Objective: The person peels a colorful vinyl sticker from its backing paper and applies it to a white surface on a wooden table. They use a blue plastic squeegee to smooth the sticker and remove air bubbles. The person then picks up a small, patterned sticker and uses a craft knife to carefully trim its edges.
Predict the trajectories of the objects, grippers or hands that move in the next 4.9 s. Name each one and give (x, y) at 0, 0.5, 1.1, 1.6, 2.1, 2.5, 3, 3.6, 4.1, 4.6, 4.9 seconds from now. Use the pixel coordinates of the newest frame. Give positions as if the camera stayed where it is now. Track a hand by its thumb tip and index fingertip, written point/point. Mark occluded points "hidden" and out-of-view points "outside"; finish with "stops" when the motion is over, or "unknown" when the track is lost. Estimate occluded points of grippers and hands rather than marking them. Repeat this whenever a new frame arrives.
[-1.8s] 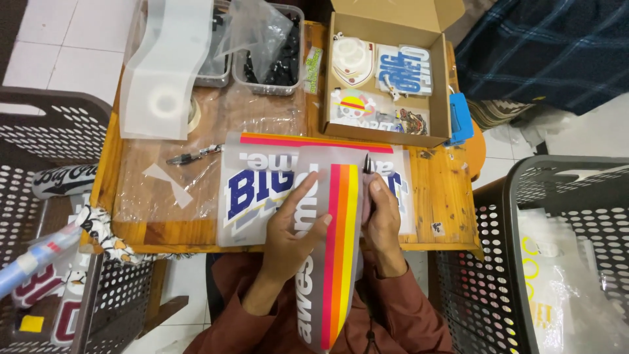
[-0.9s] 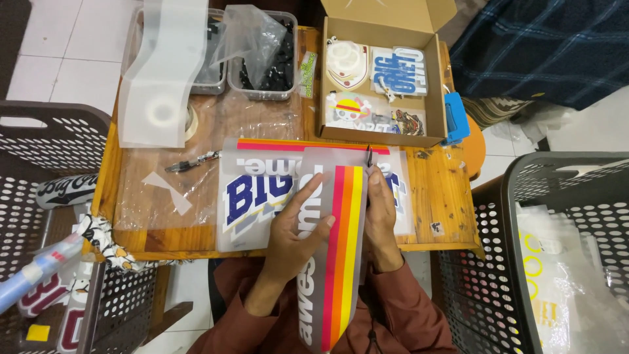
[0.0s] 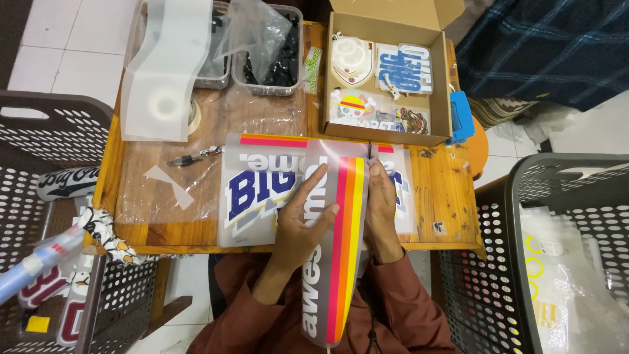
striped "awesome." transfer sticker: (334, 238) (335, 236) (275, 187) (284, 223) (292, 201) (259, 173) (259, 173) (259, 173) (259, 173) (287, 171) (300, 181)
pink thread snips: (371, 159) (373, 159) (382, 165) (361, 167) (459, 173) (480, 148) (433, 147) (408, 169) (409, 170) (419, 177) (419, 177)
translucent film offcut strip: hidden (359, 135) (356, 189) (354, 204) (393, 196) (413, 158) (229, 114) hidden hidden hidden hidden
left hand: (335, 207)/(323, 165) (337, 206)/(322, 164) (279, 198)/(255, 103) (318, 223)/(351, 192) (327, 176)/(356, 147) (387, 180)/(403, 147) (254, 62)/(258, 63) (183, 44)/(160, 38) (215, 154)/(191, 125) (215, 183)/(197, 150) (231, 192)/(225, 150)
right hand: (381, 172)/(358, 174) (384, 167)/(361, 167) (362, 164)/(362, 155) (332, 177)/(355, 159) (443, 169)/(444, 179) (469, 156)/(464, 154) (423, 148)/(421, 141) (402, 176)/(417, 162) (406, 179)/(413, 162) (370, 181)/(374, 171) (380, 188)/(389, 174)

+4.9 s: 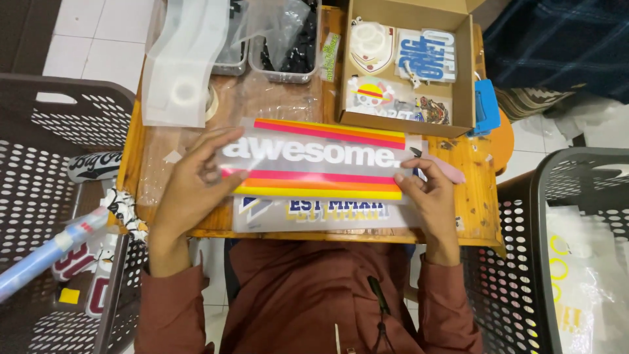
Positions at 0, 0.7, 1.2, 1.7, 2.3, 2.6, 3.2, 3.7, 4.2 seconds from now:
striped "awesome." transfer sticker: (314, 165) (348, 208) (360, 230) (407, 240) (351, 176) (332, 205) (338, 217) (328, 204) (320, 202)
striped "awesome." transfer sticker: (329, 133) (333, 146) (309, 174) (311, 174) (359, 234) (368, 173) (358, 183) (316, 159) (304, 158)
left hand: (247, 176)/(242, 134) (269, 137)/(248, 97) (253, 204)/(247, 164) (277, 242)/(279, 216) (352, 264)/(360, 233) (362, 225)/(365, 218) (330, 208)/(322, 190) (300, 176)/(277, 145) (291, 174)/(272, 157)
right hand: (397, 177)/(407, 164) (424, 191)/(423, 182) (439, 204)/(445, 205) (469, 207)/(486, 207) (397, 211)/(398, 185) (393, 268)/(380, 237) (373, 250)/(385, 242) (393, 236)/(384, 225) (394, 222)/(390, 200)

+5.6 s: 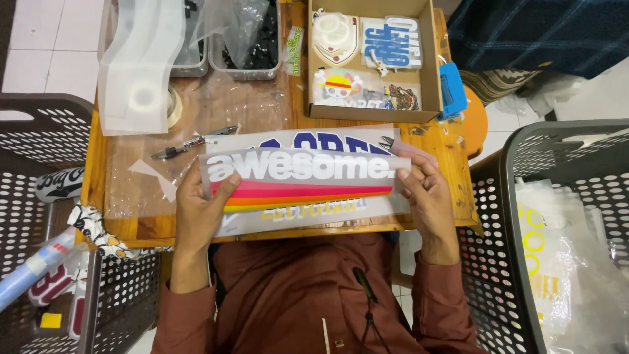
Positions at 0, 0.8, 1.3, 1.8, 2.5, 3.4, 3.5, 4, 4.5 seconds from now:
striped "awesome." transfer sticker: (303, 179) (312, 179) (315, 180) (319, 181) (318, 181) (315, 180) (315, 180) (315, 179) (324, 174)
left hand: (238, 172)/(228, 160) (238, 178)/(223, 184) (245, 179)/(225, 156) (256, 193)/(258, 160) (249, 179)/(243, 167) (252, 180)/(247, 159) (251, 180)/(246, 158) (252, 178)/(245, 155) (257, 186)/(232, 135)
right hand: (401, 171)/(404, 151) (405, 162)/(409, 154) (404, 162)/(408, 154) (410, 161)/(414, 155) (410, 162)/(415, 155) (409, 165)/(413, 157) (409, 166)/(413, 157) (409, 165)/(412, 156) (416, 159)/(419, 151)

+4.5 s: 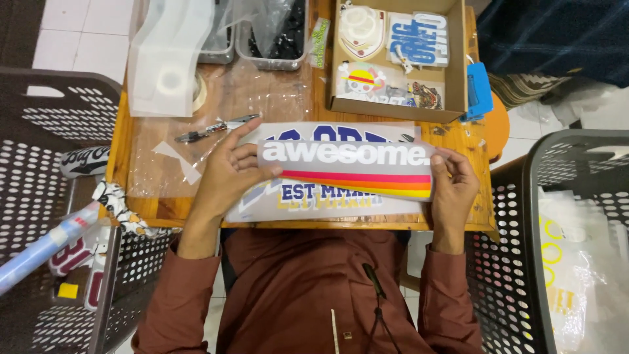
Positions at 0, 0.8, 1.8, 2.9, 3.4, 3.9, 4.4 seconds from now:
striped "awesome." transfer sticker: (344, 167) (338, 167) (335, 165) (328, 164) (326, 162) (329, 161) (331, 161)
blue plastic hole punch: (478, 90) (478, 90) (478, 90) (479, 90) (514, 91) (462, 149) (449, 161)
left hand: (277, 174)/(256, 122) (272, 165)/(273, 141) (394, 154)/(393, 146) (393, 152)/(402, 137) stops
right hand: (438, 158)/(442, 150) (424, 158)/(426, 151) (429, 160)/(427, 145) (491, 88)/(509, 80) (529, 98)/(520, 104) (478, 152)/(484, 159) (456, 173)/(470, 177)

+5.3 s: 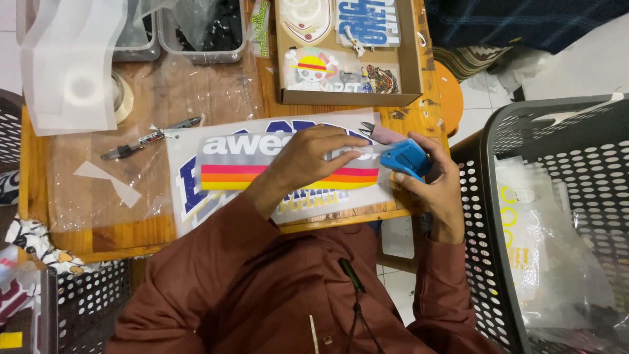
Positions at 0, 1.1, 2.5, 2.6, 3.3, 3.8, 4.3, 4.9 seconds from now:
striped "awesome." transfer sticker: (285, 161) (288, 164) (281, 161) (280, 161) (279, 173) stops
blue plastic hole punch: (406, 159) (406, 171) (399, 168) (399, 168) (400, 173) (397, 175) (397, 171) (424, 172)
left hand: (358, 156)/(367, 144) (360, 158)/(371, 147) (354, 157)/(364, 140) (355, 158)/(364, 141) (405, 161)/(393, 131) (402, 157)/(396, 148) (373, 162)/(371, 149) (362, 166)/(363, 153)
right hand: (392, 178)/(413, 134) (395, 187)/(418, 156) (388, 163)/(394, 143) (389, 162)/(394, 144) (391, 160)/(394, 147) (389, 155)/(395, 147) (390, 155)/(395, 149) (434, 148)/(429, 137)

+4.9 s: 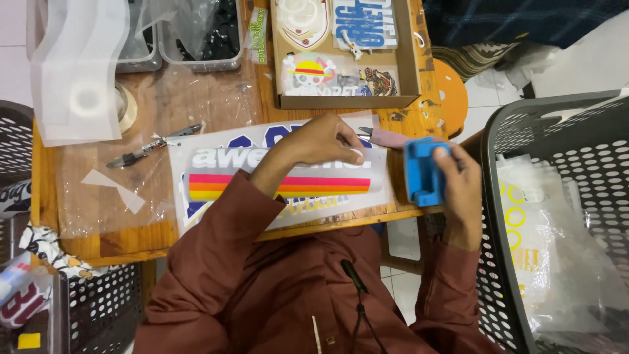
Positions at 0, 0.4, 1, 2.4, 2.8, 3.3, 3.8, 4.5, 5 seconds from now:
striped "awesome." transfer sticker: (280, 172) (277, 175) (232, 178) (251, 194) (247, 193) (247, 193) (251, 194) (252, 188) (264, 177)
blue plastic hole punch: (425, 172) (453, 126) (424, 100) (426, 109) stops
left hand: (361, 168)/(362, 154) (355, 164)/(354, 150) (308, 159)/(309, 146) (253, 183)/(252, 161) (167, 208)/(171, 177) (162, 206)/(154, 178) (165, 208)/(157, 178) (164, 196)/(165, 183) (214, 182)/(212, 163)
right hand: (434, 148)/(429, 137) (475, 101)/(476, 88) (428, 76)/(440, 79) (339, 163)/(340, 162) (342, 161)/(340, 160) (342, 161)/(341, 160) (342, 160)/(342, 159) (343, 157)/(344, 153) (342, 159)/(345, 151)

